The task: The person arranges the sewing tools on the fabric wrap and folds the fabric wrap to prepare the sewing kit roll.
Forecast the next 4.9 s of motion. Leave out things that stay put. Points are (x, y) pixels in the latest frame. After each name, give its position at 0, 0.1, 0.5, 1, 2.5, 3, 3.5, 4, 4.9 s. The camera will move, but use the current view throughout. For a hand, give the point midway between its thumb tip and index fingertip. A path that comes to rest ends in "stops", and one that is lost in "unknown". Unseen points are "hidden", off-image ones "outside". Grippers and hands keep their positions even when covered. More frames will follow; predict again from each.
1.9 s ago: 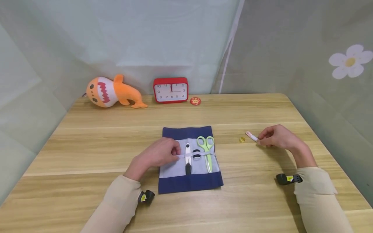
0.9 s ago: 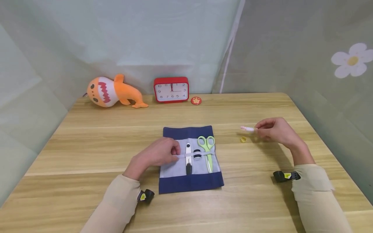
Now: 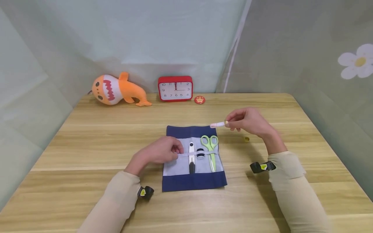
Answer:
small white and pink needle tube: (219, 124) (214, 126) (198, 135) (192, 141) (185, 145) stops
right hand: (220, 124) (216, 125) (199, 131) (190, 136) (179, 138) (179, 139) (178, 140) (178, 139) (177, 143)

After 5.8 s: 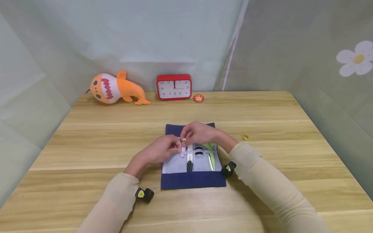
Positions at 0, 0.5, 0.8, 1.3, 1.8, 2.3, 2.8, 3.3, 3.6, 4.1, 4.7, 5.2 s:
left hand: (173, 151) (174, 155) (174, 156) (174, 156) (173, 153) (173, 153) (173, 152) (173, 152) (173, 152) (173, 152) (171, 154) (167, 155)
right hand: (176, 144) (178, 140) (178, 141) (178, 142) (177, 143) (177, 143) (178, 145) (178, 144) (178, 145) (178, 147) (186, 127) (228, 119)

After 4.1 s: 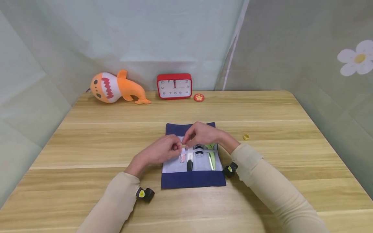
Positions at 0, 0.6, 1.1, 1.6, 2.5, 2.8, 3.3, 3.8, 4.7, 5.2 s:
gold thimble ring: (246, 137) (246, 137) (246, 137) (246, 137) (246, 137) (244, 133) (197, 132) (176, 140) (171, 147) (172, 149)
left hand: (173, 152) (171, 153) (167, 155) (164, 154) (163, 154) (162, 154) (161, 154) stops
right hand: (178, 146) (187, 126) (229, 118) (243, 134) (240, 138) (237, 134) (192, 134) (171, 141) (166, 149) (166, 148)

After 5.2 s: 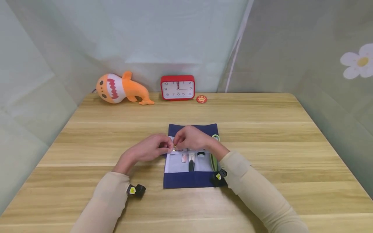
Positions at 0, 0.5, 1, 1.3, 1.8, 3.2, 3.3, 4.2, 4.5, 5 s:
left hand: (163, 151) (163, 150) (164, 153) (165, 152) (165, 154) (165, 154) (165, 153) (154, 154) (159, 176) (162, 184)
right hand: (169, 148) (169, 149) (169, 151) (169, 150) (170, 149) (170, 150) (170, 150) (208, 122) (209, 125) (209, 127)

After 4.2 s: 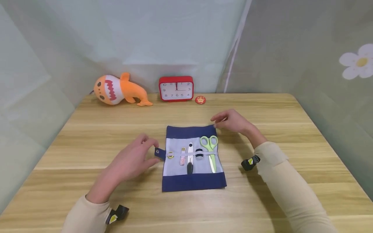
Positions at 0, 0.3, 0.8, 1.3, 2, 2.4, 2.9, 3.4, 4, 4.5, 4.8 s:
small white and pink needle tube: (183, 156) (183, 156) (183, 156) (185, 152) (192, 146) (197, 143) (199, 137) (199, 135) stops
gold thimble ring: (171, 155) (171, 155) (171, 155) (174, 149) (185, 138) (193, 134) (197, 128) stops
navy and light blue fabric wrap: (193, 157) (193, 157) (193, 158) (195, 155) (199, 154) (201, 152) (202, 146) (202, 144) (201, 144) stops
left hand: (153, 156) (157, 179) (160, 187) (157, 177) (156, 151) (162, 138) (166, 126) (165, 122) (168, 169) (165, 163) (166, 158)
right hand: (207, 123) (207, 126) (207, 128) (214, 130) (230, 149) (236, 162) (233, 165) (230, 166) (231, 167) (230, 165) (230, 156)

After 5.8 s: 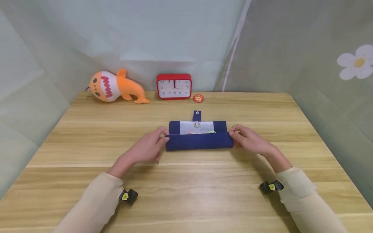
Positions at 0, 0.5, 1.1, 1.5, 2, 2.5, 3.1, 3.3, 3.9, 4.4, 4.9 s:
navy and light blue fabric wrap: (199, 136) (199, 136) (199, 136) (198, 136) (199, 136) (198, 136) (198, 136) (198, 134) (199, 130) stops
left hand: (162, 139) (163, 136) (164, 138) (164, 137) (165, 148) (165, 147) (164, 146) (164, 142) (163, 131) (164, 124) (163, 125)
right hand: (223, 136) (222, 136) (222, 137) (220, 140) (221, 146) (221, 146) (221, 143) (221, 140) (223, 133) (219, 124) (217, 123)

